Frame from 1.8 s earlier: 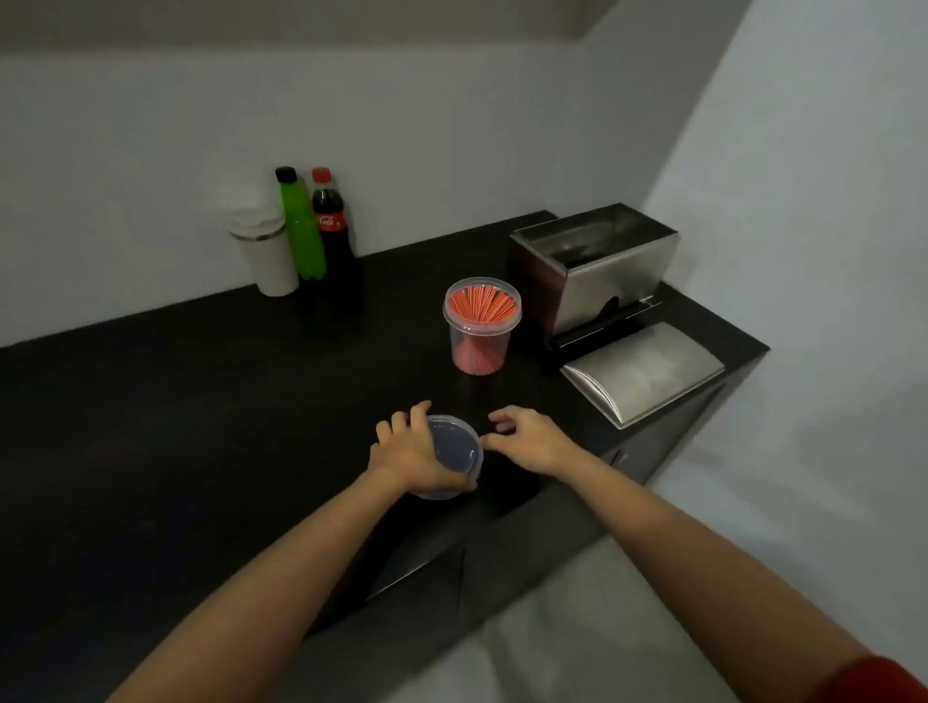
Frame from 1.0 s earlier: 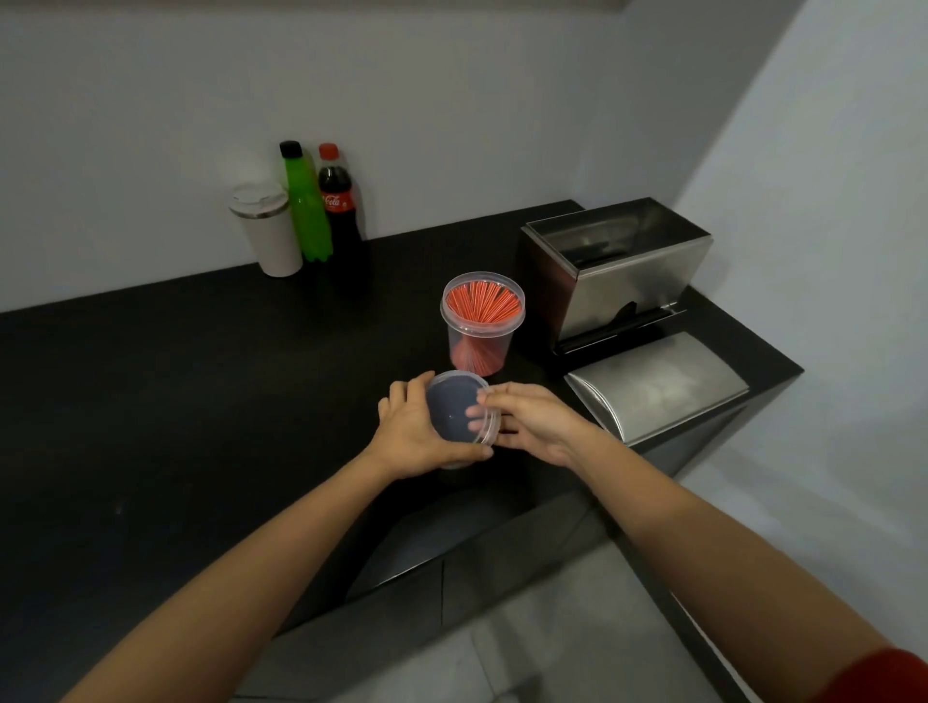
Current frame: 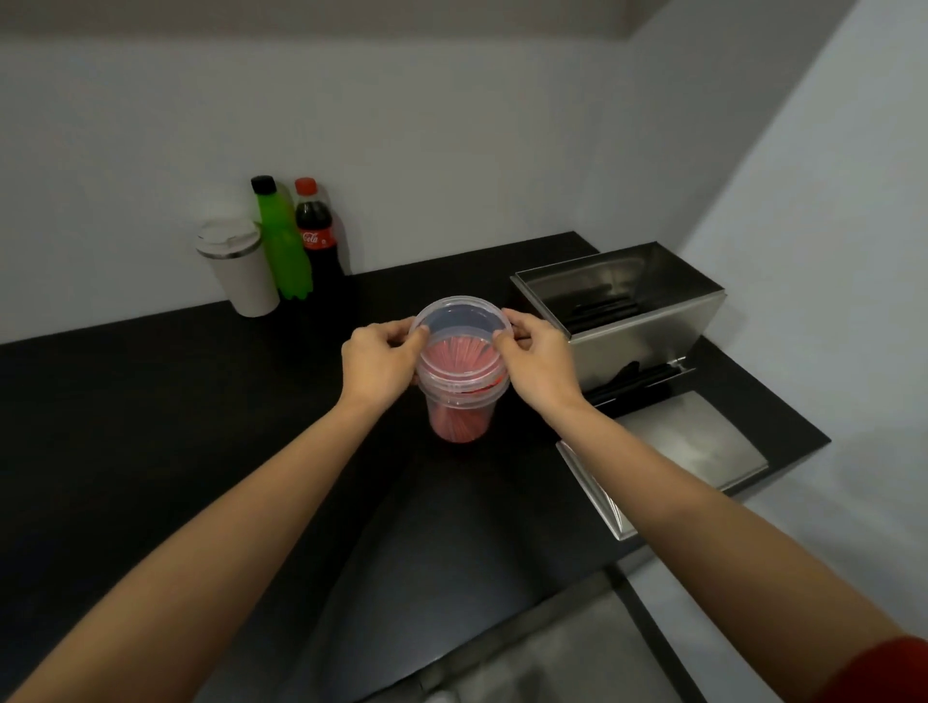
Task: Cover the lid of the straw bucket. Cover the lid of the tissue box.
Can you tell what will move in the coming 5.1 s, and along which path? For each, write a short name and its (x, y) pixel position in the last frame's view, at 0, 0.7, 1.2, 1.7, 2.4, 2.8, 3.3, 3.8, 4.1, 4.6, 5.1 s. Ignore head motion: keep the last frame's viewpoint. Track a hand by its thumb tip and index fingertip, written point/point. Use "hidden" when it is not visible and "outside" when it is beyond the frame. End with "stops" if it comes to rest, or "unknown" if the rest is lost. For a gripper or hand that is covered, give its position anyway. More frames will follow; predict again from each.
clear round plastic lid: (463, 341) (464, 357) stops
left hand: (422, 323)/(413, 310) (429, 340)/(426, 330) (428, 338)/(424, 329) (434, 336)/(434, 328) (461, 311)/(444, 349) (453, 324)/(445, 332) (429, 327)/(442, 352) (433, 322)/(431, 322) (449, 311)/(437, 289) (551, 356)/(537, 316) (666, 456)/(628, 399)
right hand: (495, 327)/(499, 304) (500, 346)/(504, 321) (498, 345)/(501, 319) (498, 345)/(498, 320) (490, 316)/(485, 336) (492, 315)/(491, 331) (492, 316)/(488, 333) (468, 321)/(468, 315) (469, 301)/(469, 292) (591, 345)/(591, 326) (699, 418)/(701, 398)

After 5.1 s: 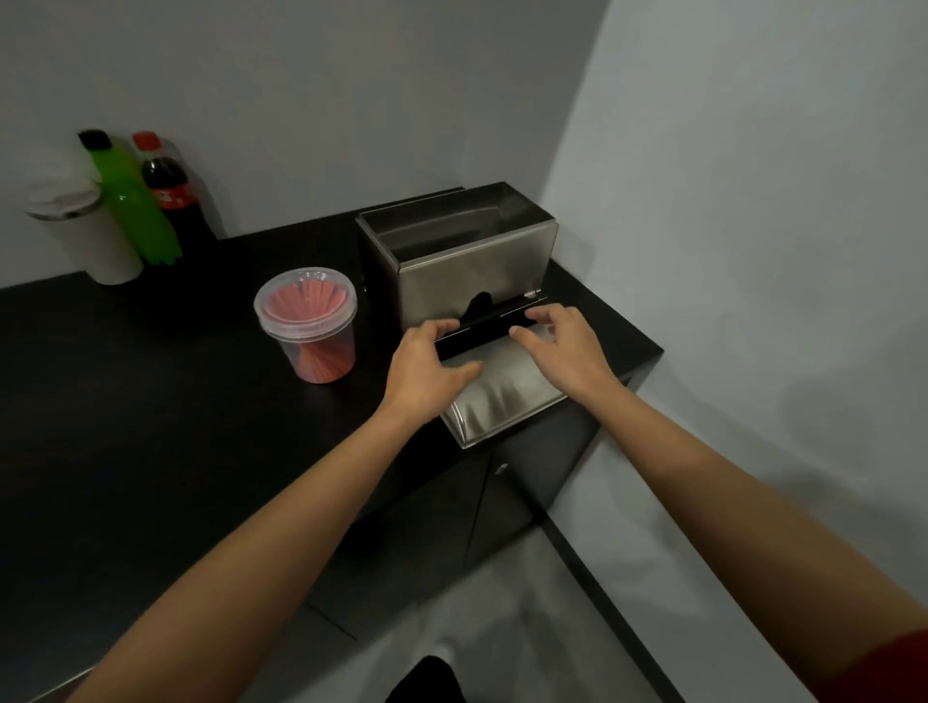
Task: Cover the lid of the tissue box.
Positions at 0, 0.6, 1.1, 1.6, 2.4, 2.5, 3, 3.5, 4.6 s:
curved steel tissue box lid: (516, 383) (513, 380) (513, 380) (517, 379) (522, 379) (524, 378) (536, 375) (529, 314) (460, 215)
left hand: (481, 361)/(454, 317) (479, 385)/(447, 333) (485, 392)/(425, 349) (486, 391)/(419, 360) (489, 390)/(424, 360) (487, 388)/(424, 359) (496, 375)/(429, 356) (493, 311)/(441, 284) (402, 191)/(378, 228)
right hand: (511, 327)/(522, 312) (536, 338)/(556, 323) (545, 336)/(568, 328) (556, 329)/(574, 333) (565, 327)/(572, 346) (564, 328)/(569, 346) (587, 326)/(580, 334) (585, 252)/(573, 263) (502, 165)/(506, 172)

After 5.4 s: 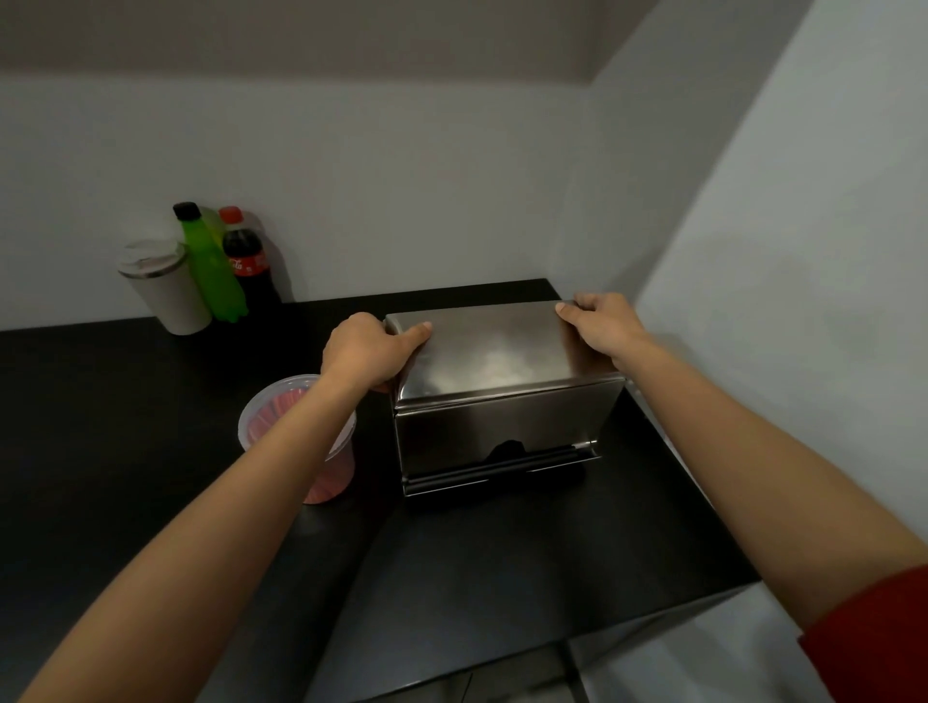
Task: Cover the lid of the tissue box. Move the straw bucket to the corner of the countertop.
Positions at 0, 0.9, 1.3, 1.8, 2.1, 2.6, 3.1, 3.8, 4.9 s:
clear round plastic lid: (284, 410) (284, 410) (284, 410) (284, 410) (284, 410) (284, 410) (292, 416) (288, 387) (296, 300)
clear bucket of red straws: (315, 457) (315, 457) (315, 457) (315, 457) (315, 457) (315, 457) (297, 453) (296, 422) (300, 328)
left hand: (428, 322)/(396, 349) (429, 328)/(397, 369) (426, 327)/(401, 357) (415, 336)/(366, 306) (381, 385)/(331, 343) (310, 425)/(261, 369) (297, 482)/(263, 380) (305, 442)/(262, 358) (310, 348)/(286, 308)
right hand: (554, 302)/(570, 299) (559, 305)/(571, 296) (560, 304)/(563, 301) (540, 320)/(542, 305) (494, 352)/(496, 334) (346, 364)/(350, 338) (278, 433)/(327, 361) (260, 405)/(319, 340) (285, 309)/(332, 304)

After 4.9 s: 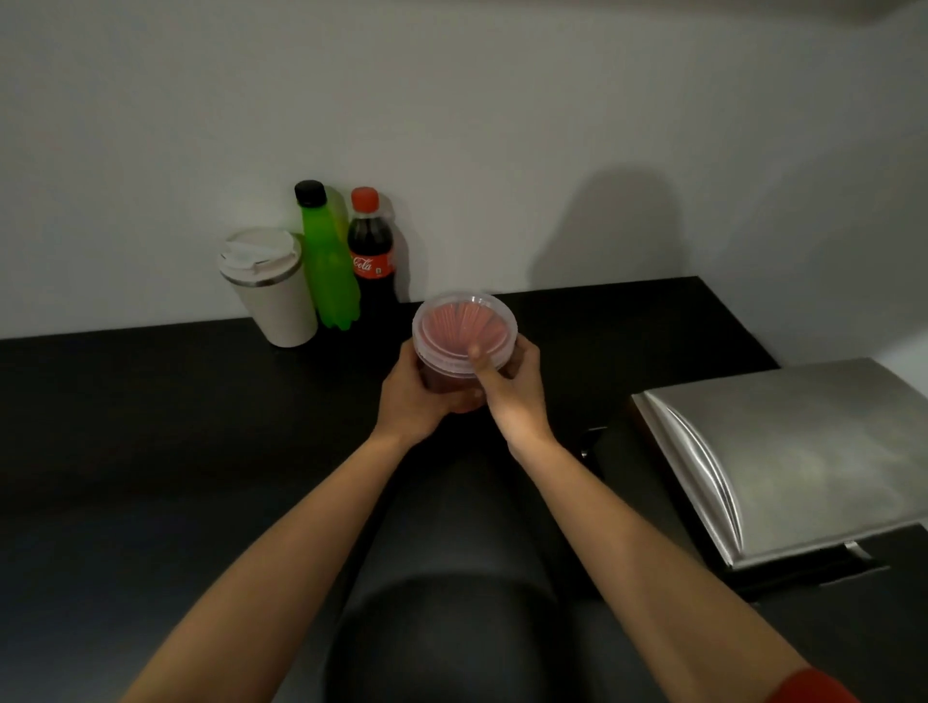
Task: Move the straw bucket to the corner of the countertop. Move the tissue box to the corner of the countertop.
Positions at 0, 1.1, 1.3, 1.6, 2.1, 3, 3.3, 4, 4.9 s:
clear round plastic lid: (464, 329) (460, 262) stops
clear bucket of red straws: (463, 364) (460, 294) stops
left hand: (481, 393)/(436, 332) (461, 327)/(429, 291) (458, 327)/(429, 292) (459, 327)/(431, 291) (461, 325)/(431, 291) (462, 334)/(428, 296) (454, 342)/(415, 302) (542, 379)/(509, 330) (822, 609)/(679, 469)
right hand: (463, 348)/(501, 331) (454, 318)/(487, 290) (452, 319)/(486, 291) (454, 320)/(487, 290) (447, 316)/(485, 291) (456, 319)/(497, 302) (467, 322)/(505, 309) (548, 325)/(584, 281) outside

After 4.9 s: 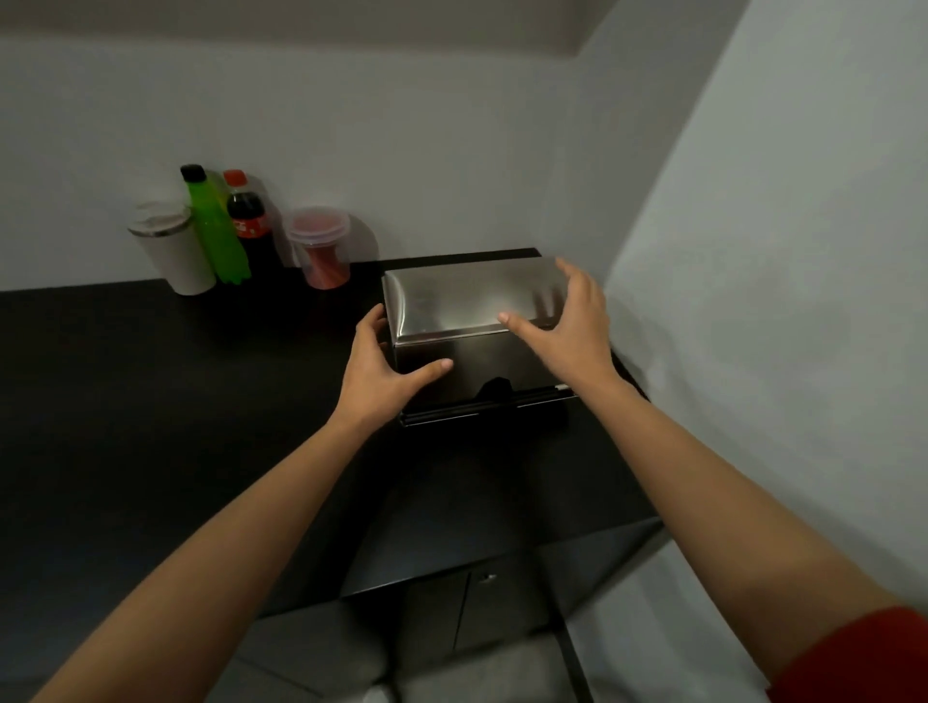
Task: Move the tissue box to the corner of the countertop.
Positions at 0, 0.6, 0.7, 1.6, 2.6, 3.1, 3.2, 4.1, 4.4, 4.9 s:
curved steel tissue box lid: (481, 297) (490, 299) (489, 298) (458, 251) (447, 231) (443, 226) (442, 223) (434, 206) stops
stainless steel tissue box: (486, 349) (493, 349) (492, 347) (460, 293) (449, 269) (446, 264) (445, 260) (438, 241) stops
left hand: (449, 365)/(384, 302) (444, 376)/(389, 340) (443, 375)/(389, 337) (418, 311)/(376, 289) (417, 322)/(376, 275) (412, 316)/(375, 270) (412, 313)/(375, 267) (407, 292)/(374, 249) stops
right hand: (500, 310)/(556, 256) (529, 364)/(570, 334) (528, 359)/(571, 330) (490, 302)/(536, 284) (474, 313)/(517, 270) (476, 310)/(512, 270) (475, 306)/(511, 266) (467, 285)/(497, 252) stops

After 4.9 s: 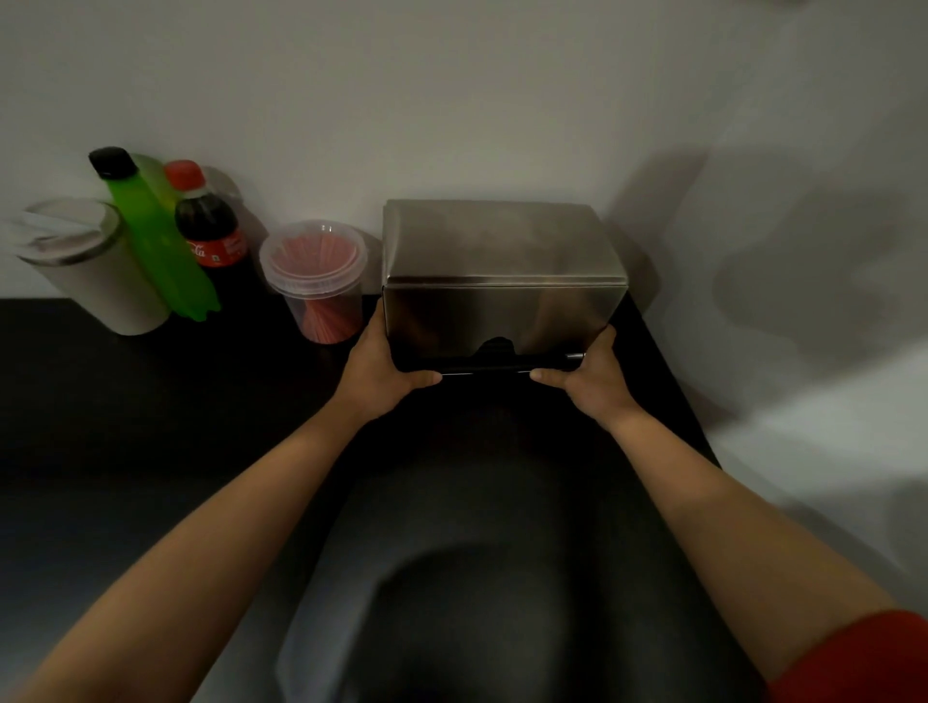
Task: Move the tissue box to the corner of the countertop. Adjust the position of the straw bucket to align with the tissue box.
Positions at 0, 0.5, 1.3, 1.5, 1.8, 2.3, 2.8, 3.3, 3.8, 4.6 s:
left hand: (439, 376)/(397, 298) (435, 376)/(395, 302) (434, 375)/(391, 303) (435, 376)/(388, 301) (433, 377)/(384, 303) (433, 377)/(385, 307) (415, 386)/(359, 320) (348, 405)/(298, 359) (271, 309)/(244, 291) (269, 258)/(286, 265)
right hand: (532, 372)/(583, 319) (529, 372)/(580, 316) (528, 373)/(583, 314) (528, 373)/(584, 314) (528, 372)/(585, 311) (528, 374)/(586, 313) (531, 389)/(599, 334) (436, 407)/(477, 363) (290, 354)/(335, 332) (307, 282)/(350, 290)

